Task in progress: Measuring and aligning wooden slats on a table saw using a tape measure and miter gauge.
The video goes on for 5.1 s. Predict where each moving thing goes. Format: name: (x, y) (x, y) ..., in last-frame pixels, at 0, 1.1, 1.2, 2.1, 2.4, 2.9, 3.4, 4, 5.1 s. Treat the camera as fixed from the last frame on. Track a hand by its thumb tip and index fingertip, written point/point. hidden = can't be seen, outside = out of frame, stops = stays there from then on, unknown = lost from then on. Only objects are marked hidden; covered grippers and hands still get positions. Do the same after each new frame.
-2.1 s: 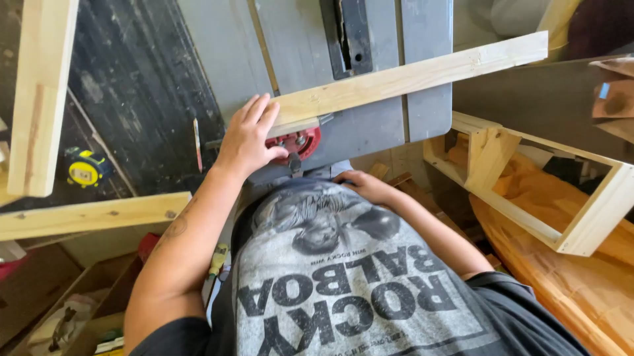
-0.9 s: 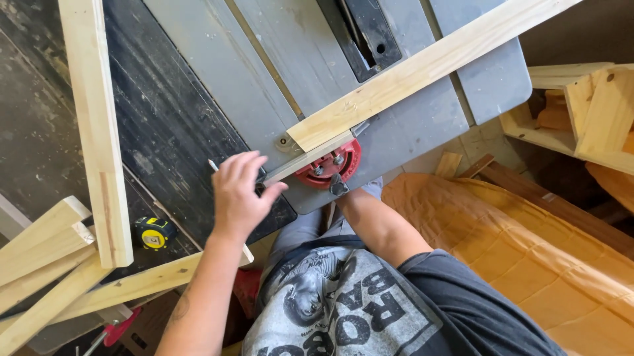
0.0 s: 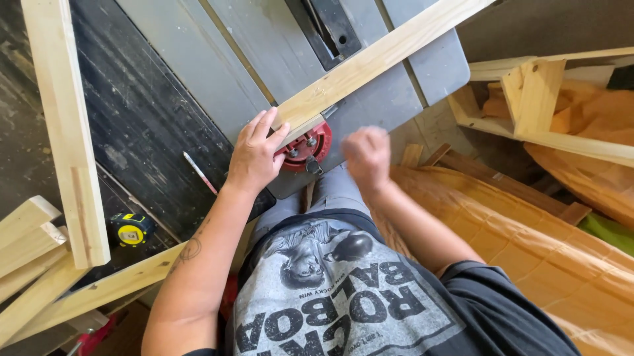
pale wooden slat: (386, 54) (515, 61) (485, 73) (375, 83) (308, 109) (277, 121) (278, 121) (278, 122) (261, 90)
red miter gauge: (305, 146) (305, 146) (305, 146) (305, 146) (305, 146) (305, 151) (306, 151) (306, 151) (285, 122)
left hand: (282, 154)/(287, 125) (257, 131)/(243, 133) (230, 142)/(197, 145) (319, 136)/(321, 89) (292, 147)/(286, 105) (226, 128)/(227, 127) (185, 165)/(188, 156) (286, 163)/(274, 117) (260, 128)/(268, 89)
right hand: (343, 144)/(346, 135) (525, 105)/(575, 70) (555, 92)/(608, 56) (356, 103)/(366, 90) (341, 145)/(348, 135) (328, 174)/(335, 163) (350, 153)/(354, 148) (330, 186)/(339, 143) (294, 152)/(306, 115)

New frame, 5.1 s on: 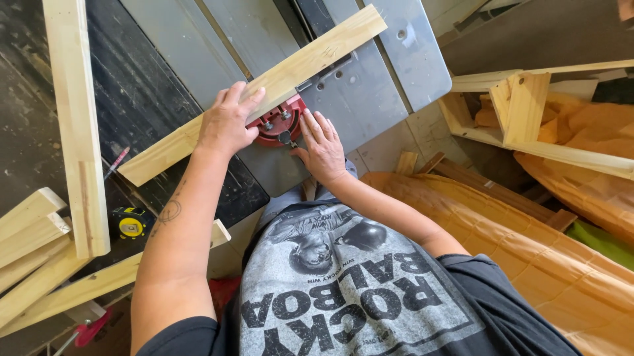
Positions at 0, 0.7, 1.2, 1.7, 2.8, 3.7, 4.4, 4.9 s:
pale wooden slat: (258, 94) (251, 91) (243, 88) (234, 87) (231, 80) (225, 71) (215, 123) (222, 122)
red miter gauge: (278, 123) (275, 119) (272, 115) (268, 110) (266, 105) (261, 93) (280, 123) (286, 124)
short wooden offcut: hidden hidden hidden hidden hidden outside outside (390, 53)
left hand: (256, 128)/(263, 92) (253, 124)/(261, 90) (249, 120)/(258, 85) (243, 113)/(254, 79) (240, 107)/(250, 68) (233, 96)/(241, 56) (249, 128)/(263, 95) (307, 136)/(297, 85)
right hand: (287, 151)/(299, 117) (287, 148)/(295, 112) (286, 143)/(295, 109) (284, 140)/(294, 105) (281, 133)/(292, 97) (276, 124)/(287, 87) (367, 11)/outside (422, 68)/(422, 32)

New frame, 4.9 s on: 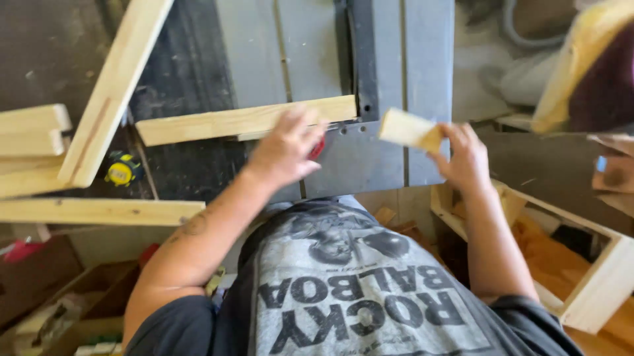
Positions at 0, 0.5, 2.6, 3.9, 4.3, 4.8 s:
wooden slat with brown streak: (119, 84) (119, 84) (89, 97) (97, 137) (118, 128) (122, 122)
red miter gauge: (313, 147) (313, 147) (286, 165) (294, 162) stops
short wooden offcut: (409, 131) (176, 94) hidden (60, 75) stops
left hand: (314, 166)/(326, 125) (177, 122)/(158, 109) (142, 125)/(95, 92) (106, 123)/(113, 90) (115, 123)/(140, 93) (122, 141)/(139, 106)
right hand: (429, 153)/(440, 127) (323, 194)/(325, 168) (290, 184)/(294, 168) (302, 195)/(306, 190) (303, 199)/(307, 195) (294, 197)/(303, 198)

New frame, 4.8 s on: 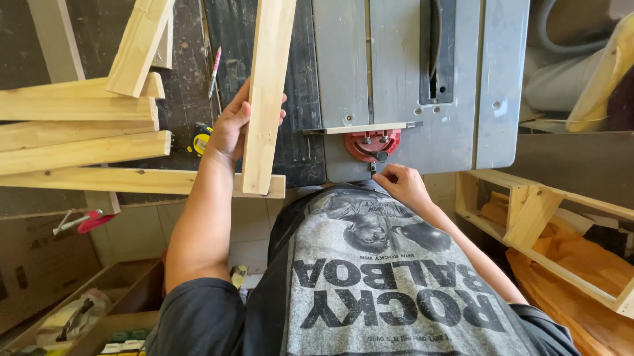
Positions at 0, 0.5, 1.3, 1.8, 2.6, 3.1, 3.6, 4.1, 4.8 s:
wooden slat with brown streak: (270, 74) (316, 42) (401, 132) (393, 123) (311, 115) (316, 118) (323, 115) (320, 111) (311, 95)
red miter gauge: (371, 142) (372, 140) (377, 152) (377, 152) (373, 142) (372, 142) (383, 140) (390, 135) (388, 118)
left hand: (248, 100)/(257, 71) (256, 140)/(273, 111) (288, 159)/(305, 149) (297, 143)/(303, 114) (242, 130)/(259, 100) (315, 139)/(341, 105) (348, 141)/(362, 109) (355, 134)/(368, 109) (354, 115)/(368, 94)
right hand: (375, 176)/(381, 179) (371, 167)/(388, 180) (426, 142)/(419, 138) (427, 133)/(417, 130) (375, 167)/(389, 145) (373, 165)/(381, 145) (370, 162)/(380, 145) (365, 163)/(382, 136) (359, 151)/(376, 121)

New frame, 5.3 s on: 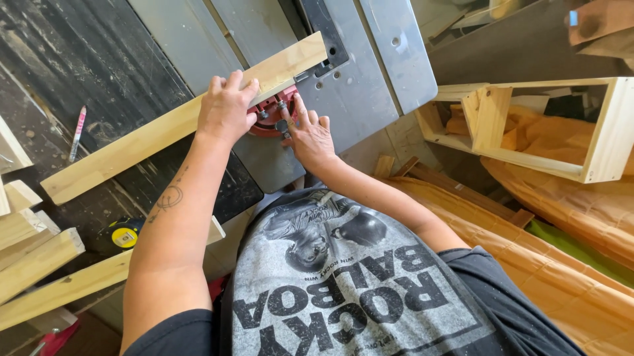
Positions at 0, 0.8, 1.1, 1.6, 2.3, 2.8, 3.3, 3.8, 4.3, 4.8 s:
wooden slat with brown streak: (186, 118) (177, 106) (173, 99) (165, 95) (188, 133) (201, 141) (202, 143) (196, 142) (150, 129) (168, 118)
red miter gauge: (272, 112) (267, 103) (262, 96) (257, 86) (283, 122) (286, 132) (282, 148) stops
left hand: (251, 114)/(255, 85) (246, 101)/(246, 69) (243, 93)/(241, 62) (240, 85)/(237, 54) (262, 116)/(258, 94) (263, 137)/(266, 111) (217, 165)/(206, 118) (185, 166)/(174, 141) (168, 158)/(117, 130) (279, 187)/(250, 148)
right hand: (284, 144)/(282, 108) (277, 132)/(276, 97) (274, 126)/(272, 91) (273, 121)/(269, 80) (279, 193)/(285, 192) (382, 124)/(385, 123) (435, 255)/(412, 256) outside (364, 318)/(362, 346) (338, 167)/(345, 123)

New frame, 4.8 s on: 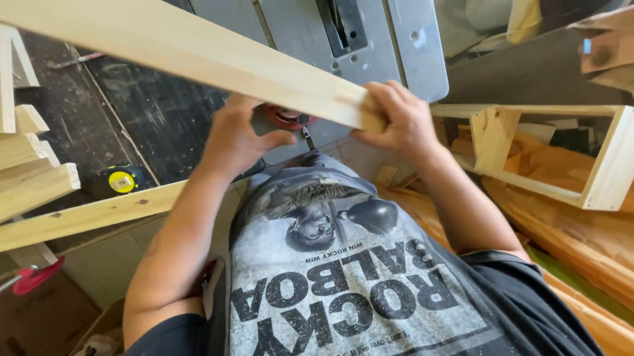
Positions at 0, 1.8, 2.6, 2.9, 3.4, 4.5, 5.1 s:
wooden slat with brown streak: (198, 54) (324, 76) stops
pink and white pencil: (76, 60) hidden (111, 159) (176, 161) hidden (185, 116) (183, 81)
yellow and black tape measure: (121, 181) (121, 181) (165, 169) (219, 160) (226, 151) (322, 123) (439, 53)
wooden slat with nails in its end: (38, 190) (38, 190) (38, 190) (38, 190) (77, 186) (88, 164) (88, 164)
left hand: (293, 140)/(271, 99) (53, 98)/(53, 109) (164, 173)/(149, 170) (205, 163)/(197, 161) (171, 159)/(164, 145) (230, 131)/(220, 132) (202, 95)/(192, 98)
right hand: (352, 133)/(366, 88) (143, 189)/(119, 169) (164, 181)/(157, 158) (208, 176)/(199, 151) (223, 166)/(207, 148) (312, 138)/(326, 125) (434, 56)/(433, 62)

